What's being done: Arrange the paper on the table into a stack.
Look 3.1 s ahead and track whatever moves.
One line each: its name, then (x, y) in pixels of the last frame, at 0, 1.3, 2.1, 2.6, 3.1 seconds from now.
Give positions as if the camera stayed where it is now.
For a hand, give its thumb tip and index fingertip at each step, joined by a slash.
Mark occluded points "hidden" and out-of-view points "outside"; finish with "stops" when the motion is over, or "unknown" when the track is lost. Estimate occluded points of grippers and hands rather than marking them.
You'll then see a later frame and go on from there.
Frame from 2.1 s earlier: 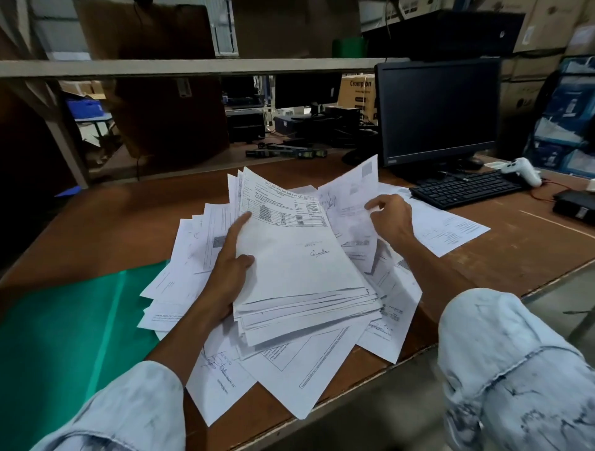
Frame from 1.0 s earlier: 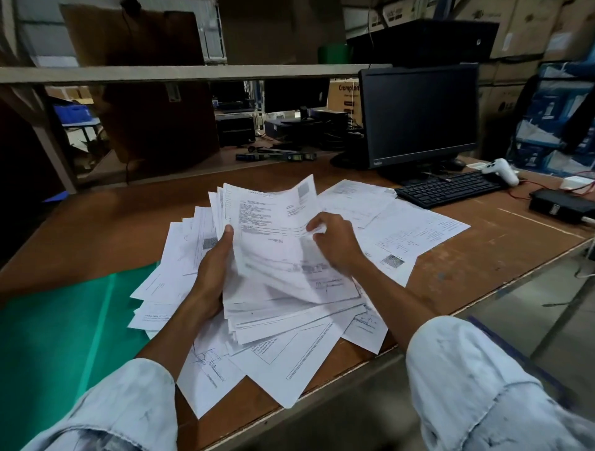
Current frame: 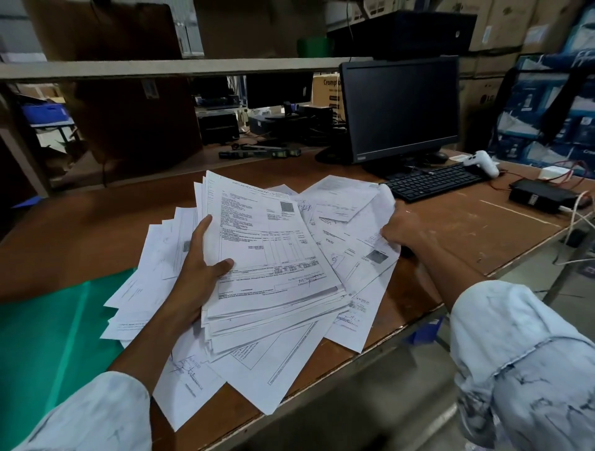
sheet with sideways table: (374, 216) (240, 249) (223, 245) (237, 254) (246, 250)
white invoice sheet: (338, 195) (338, 195) (342, 204) (368, 219) (357, 201)
left hand: (235, 258)/(214, 216) (218, 234)/(224, 232) (236, 257)/(219, 227) stops
right hand: (386, 229)/(400, 208) (295, 228)/(289, 226) (346, 232)/(347, 230) (392, 226)/(401, 233) (370, 236)/(384, 208)

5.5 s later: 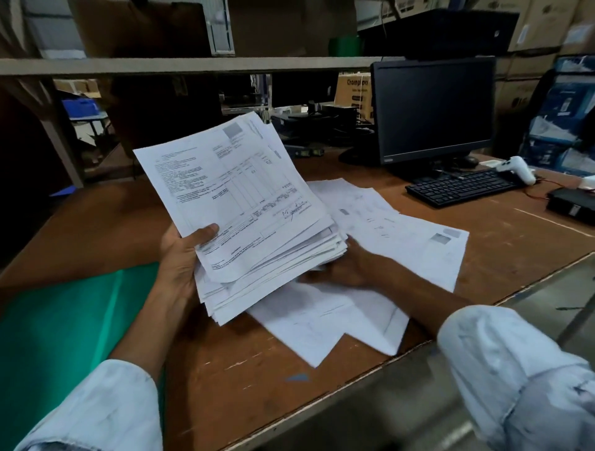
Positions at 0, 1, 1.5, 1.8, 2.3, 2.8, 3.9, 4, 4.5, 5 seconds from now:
stack of printed papers: (249, 221) (282, 268) (284, 269) (283, 273) (285, 265) (285, 282) (284, 265) stops
white invoice sheet: (228, 195) (282, 250) (284, 250) (282, 255) (283, 247) hidden hidden hidden hidden hidden
densely printed form with QR code: (358, 212) (366, 227) (366, 233) (364, 232) (370, 201) (294, 216) (285, 253) stops
sheet with round stamp and QR code: hidden hidden hidden (421, 262) (421, 262) (421, 262) (398, 258) (399, 251) (397, 245) (376, 160)
left hand: (223, 230)/(213, 206) (259, 269)/(253, 233) (264, 272)/(256, 231) (264, 274)/(256, 231) (267, 270)/(254, 225) (246, 240)/(250, 227) (255, 259)/(233, 211) (250, 258)/(248, 219) (245, 258)/(250, 229) (249, 258)/(249, 227)
right hand: (296, 257)/(295, 245) (368, 228)/(393, 216) (371, 243)/(387, 223) (375, 229)/(368, 219) (372, 180)/(364, 170) (331, 230)/(325, 222) (406, 228)/(402, 210) (416, 217)/(400, 216) (401, 219)/(408, 204) (416, 139)/(404, 125)

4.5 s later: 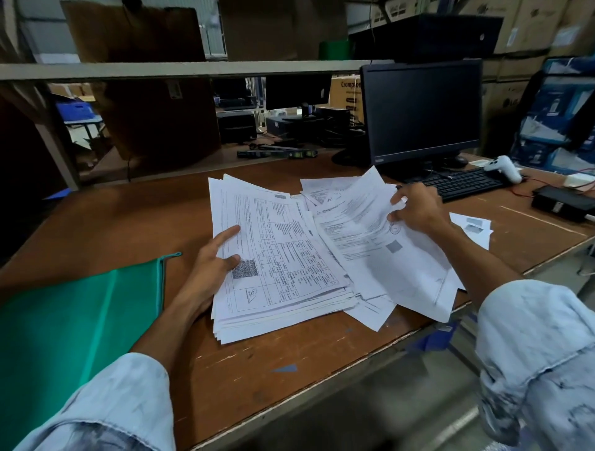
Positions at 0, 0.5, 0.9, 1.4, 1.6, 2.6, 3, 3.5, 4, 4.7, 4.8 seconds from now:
stack of printed papers: (275, 262) (275, 261) (275, 279) (276, 264) stops
sheet with round stamp and QR code: (386, 242) (363, 159) (279, 225) (277, 246) (277, 245) hidden hidden hidden hidden hidden hidden
signed invoice with QR code: hidden hidden (362, 212) (358, 243) (356, 238) (290, 259) (280, 254) (279, 255) (277, 254) hidden hidden
invoice sheet with QR code: hidden hidden hidden hidden hidden (359, 215) (352, 246) (356, 234) (347, 163) (277, 251) (278, 252)
left hand: (238, 257)/(242, 228) (241, 256)/(241, 226) (223, 226)/(242, 227) (249, 252)/(242, 228) (248, 253)/(241, 227) (243, 240)/(246, 228) (241, 259)/(238, 218) (239, 257)/(243, 229) (249, 256)/(239, 227) (247, 253)/(246, 235) (247, 262)/(246, 239)
right hand: (390, 217)/(396, 202) (401, 139)/(389, 126) (322, 232)/(314, 229) (365, 228)/(391, 212) (376, 233)/(389, 213) (312, 234)/(310, 226) (346, 225)/(361, 213) (388, 225)/(382, 217) (379, 162)/(371, 144) (306, 235)/(299, 228) (305, 236)/(300, 228)

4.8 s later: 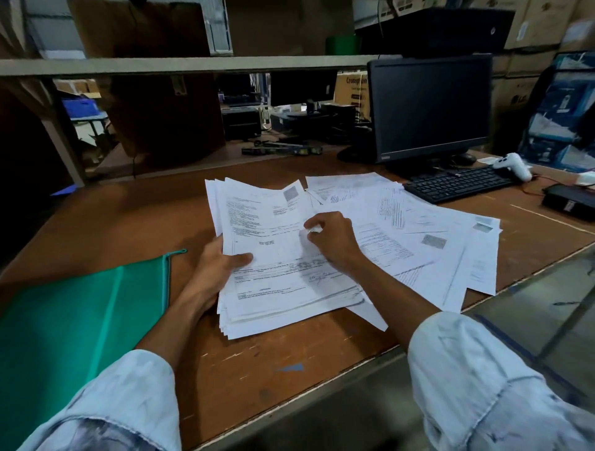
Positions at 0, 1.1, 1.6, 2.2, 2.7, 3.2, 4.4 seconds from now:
form with green sticker: (381, 248) (351, 137) (291, 230) (280, 244) (281, 245) (282, 246) hidden
sheet with sideways table: (409, 215) (409, 215) (409, 215) (373, 216) (378, 217) (373, 230) (279, 254)
left hand: (253, 259)/(252, 236) (249, 253)/(247, 223) (234, 224)/(250, 226) (253, 250)/(227, 205) (254, 250)/(232, 207) (254, 250)/(234, 206) (253, 245)/(251, 231)
right hand: (311, 234)/(306, 226) (382, 165)/(380, 147) (330, 227)/(320, 218) (363, 228)/(377, 235) (380, 229)/(411, 219) (382, 237)/(391, 227) (302, 246)/(312, 236)

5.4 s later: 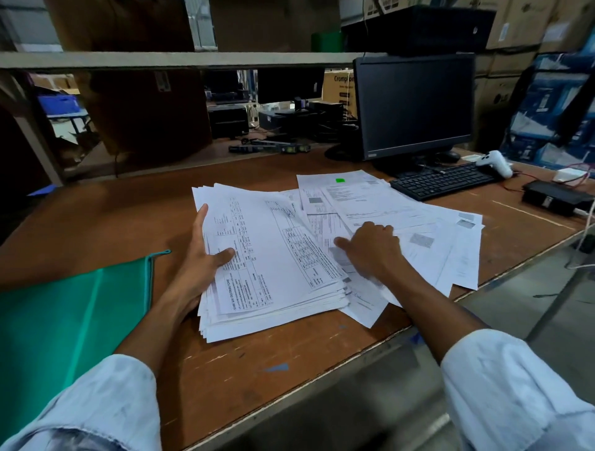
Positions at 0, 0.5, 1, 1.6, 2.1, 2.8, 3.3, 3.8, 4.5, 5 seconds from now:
tabulated sheets with QR code: (335, 232) (335, 226) (340, 215) (283, 225) (269, 243) (269, 244) (271, 244) (269, 244) (267, 244) hidden
bunch of invoice sheets: (381, 206) (381, 206) (381, 206) (381, 206) (381, 206) (371, 212) (360, 218) (360, 202) (373, 109) (285, 230)
sheet with small green sticker: (337, 183) (337, 183) (337, 183) (337, 183) (337, 183) (337, 183) (337, 183) (330, 180) (295, 193) hidden
left hand: (239, 251)/(209, 206) (239, 250)/(209, 206) (237, 251)/(215, 210) (231, 245)/(227, 218) (243, 253)/(229, 223) (243, 253)/(210, 203) (242, 253)/(210, 203) (244, 253)/(212, 202) (247, 250)/(216, 202) (232, 243)/(216, 208)
right hand: (339, 235)/(363, 242) (345, 235)/(337, 224) (361, 192)/(348, 184) (328, 230)/(320, 215) (304, 239)/(299, 228) (334, 221)/(355, 240) (358, 228)/(382, 222) (399, 196)/(384, 196) (406, 132)/(414, 118) (313, 230)/(318, 224)

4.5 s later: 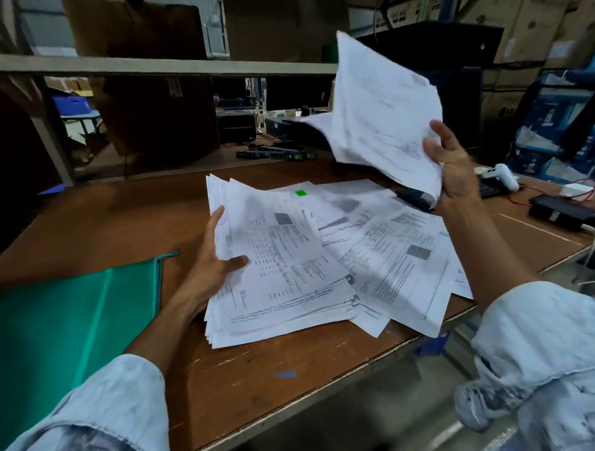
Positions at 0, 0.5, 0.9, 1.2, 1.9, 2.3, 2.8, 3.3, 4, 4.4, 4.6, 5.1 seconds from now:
stack of printed papers: (274, 265) (273, 267) (274, 269) (272, 261) (268, 262) (268, 262) (271, 261) (272, 264) (275, 273) (292, 268) (290, 271) (289, 273)
bunch of invoice sheets: (386, 121) (296, 237) (292, 248) (280, 247) (278, 248) (281, 250) (280, 249) (274, 255) hidden hidden hidden hidden
text form with large QR code: (402, 270) (402, 270) (402, 270) (402, 270) (398, 272) (399, 271) (387, 242) (374, 154) (285, 249) (314, 259) (320, 268) (318, 271)
white printed sheet: hidden hidden hidden hidden hidden hidden hidden (425, 254) (425, 254) (419, 250) (415, 248) (408, 244)
left hand: (256, 255)/(227, 207) (242, 248)/(227, 212) (254, 249)/(229, 211) (252, 254)/(228, 207) (250, 258)/(233, 217) (248, 254)/(235, 216) (248, 253)/(236, 215) (250, 254)/(241, 218) (251, 256)/(249, 231) (268, 260)/(255, 218) (268, 262)/(247, 214) (265, 263)/(248, 215)
right hand: (417, 144)/(425, 130) (321, 237)/(326, 231) (310, 238)/(315, 235) (295, 232)/(298, 217) (360, 221)/(379, 214) (401, 252)/(421, 247) (398, 233)/(385, 192) (406, 160)/(412, 141) (306, 238)/(305, 223) (420, 241)/(461, 230) (427, 247)/(469, 235) (428, 233)/(413, 230)

